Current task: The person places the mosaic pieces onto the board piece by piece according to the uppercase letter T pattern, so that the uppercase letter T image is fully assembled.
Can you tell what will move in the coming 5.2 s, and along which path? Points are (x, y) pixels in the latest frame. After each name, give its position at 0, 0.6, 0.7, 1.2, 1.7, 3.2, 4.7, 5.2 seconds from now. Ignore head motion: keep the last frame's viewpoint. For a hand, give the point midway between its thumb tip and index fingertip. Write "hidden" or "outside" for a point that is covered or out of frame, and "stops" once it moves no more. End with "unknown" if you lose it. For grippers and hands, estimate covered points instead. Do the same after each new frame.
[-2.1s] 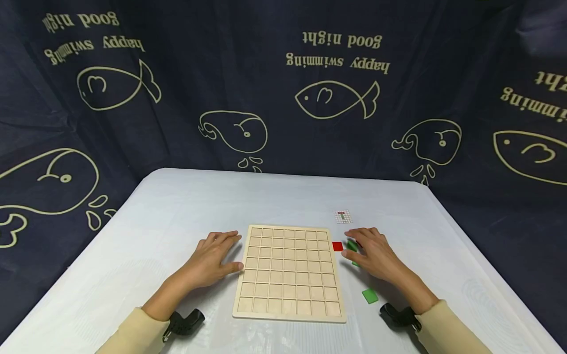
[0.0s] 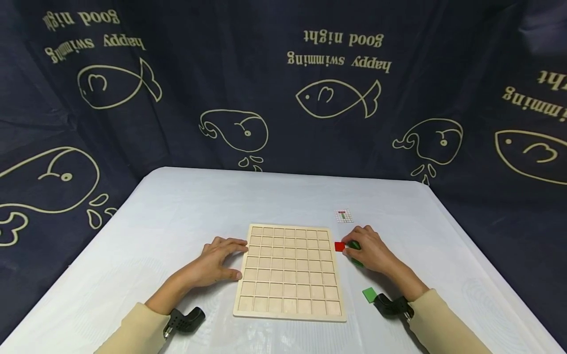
wooden grid board: (290, 269) (295, 270) (296, 270) (299, 270) (304, 269) stops
red square tile: (339, 247) (341, 243) (338, 243) (326, 242) (315, 241) (293, 241) stops
left hand: (245, 265) (249, 266) (250, 266) (254, 265) (259, 266) stops
right hand: (345, 248) (346, 246) (344, 245) (332, 244) (320, 243) (296, 244) stops

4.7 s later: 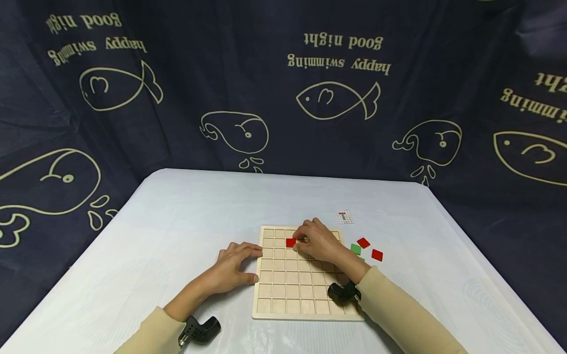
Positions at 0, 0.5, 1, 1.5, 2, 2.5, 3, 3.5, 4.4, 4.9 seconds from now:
right hand: (294, 246) (295, 245) (304, 241) (321, 238) (343, 240) (359, 243) (364, 244) (367, 245) (371, 247) (372, 246)

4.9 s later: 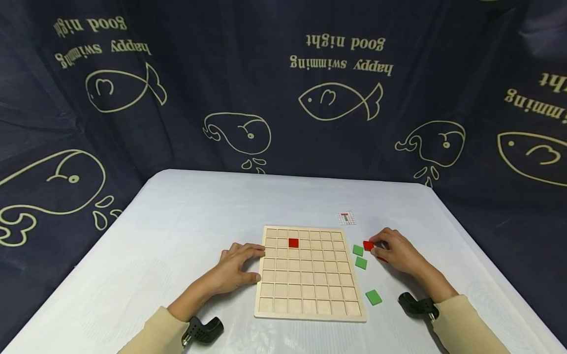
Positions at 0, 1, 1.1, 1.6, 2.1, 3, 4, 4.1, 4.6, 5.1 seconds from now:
red square tile: (369, 245) (351, 242) (348, 242) (332, 241) (321, 239) (307, 241) stops
right hand: (374, 248) (355, 245) (353, 245) (336, 243) (324, 241) (310, 244) (308, 246) (308, 246) (308, 246) (317, 241)

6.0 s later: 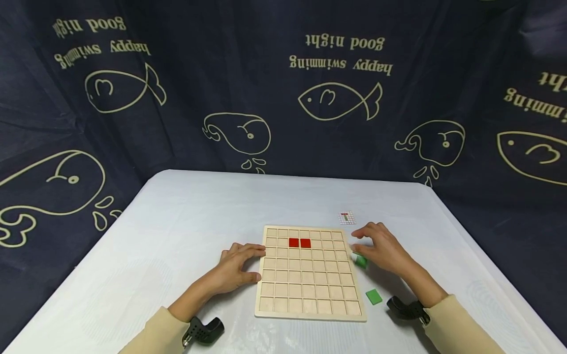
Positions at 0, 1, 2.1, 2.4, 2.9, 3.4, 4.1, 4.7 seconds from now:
red square tile: hidden (383, 254) (383, 255) (384, 255) (378, 253) (359, 245) (331, 239) (320, 243)
right hand: (355, 243) (386, 256) (390, 259) (390, 260) (384, 257) (365, 248) (336, 241) (324, 244)

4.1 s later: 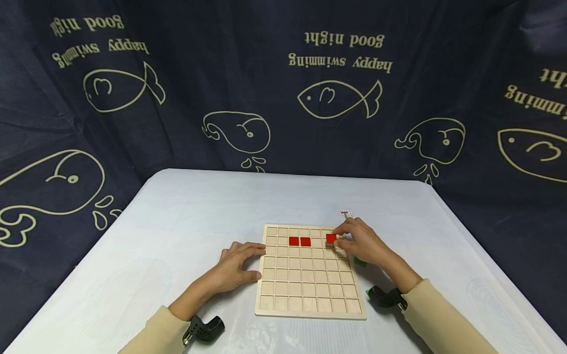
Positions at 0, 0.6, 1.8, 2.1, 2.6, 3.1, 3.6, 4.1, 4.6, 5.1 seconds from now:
red square tile: (331, 238) (320, 241) stops
right hand: (336, 240) (324, 243) (319, 246) (321, 245) (338, 237) (357, 241) (363, 248) stops

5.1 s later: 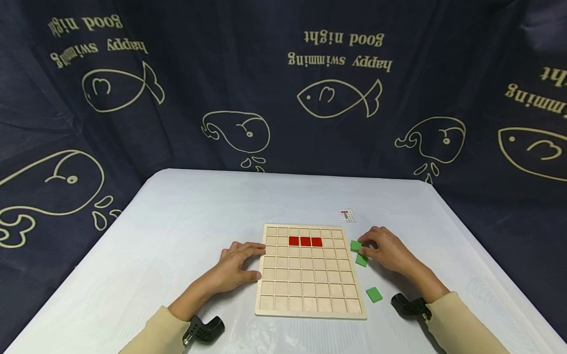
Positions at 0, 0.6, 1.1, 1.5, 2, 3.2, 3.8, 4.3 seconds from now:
green square tile: (356, 245) (341, 244) (327, 245) (314, 248) (307, 250) stops
right hand: (361, 248) (346, 247) (330, 247) (317, 251) (310, 254) (309, 254) (324, 246) (348, 249)

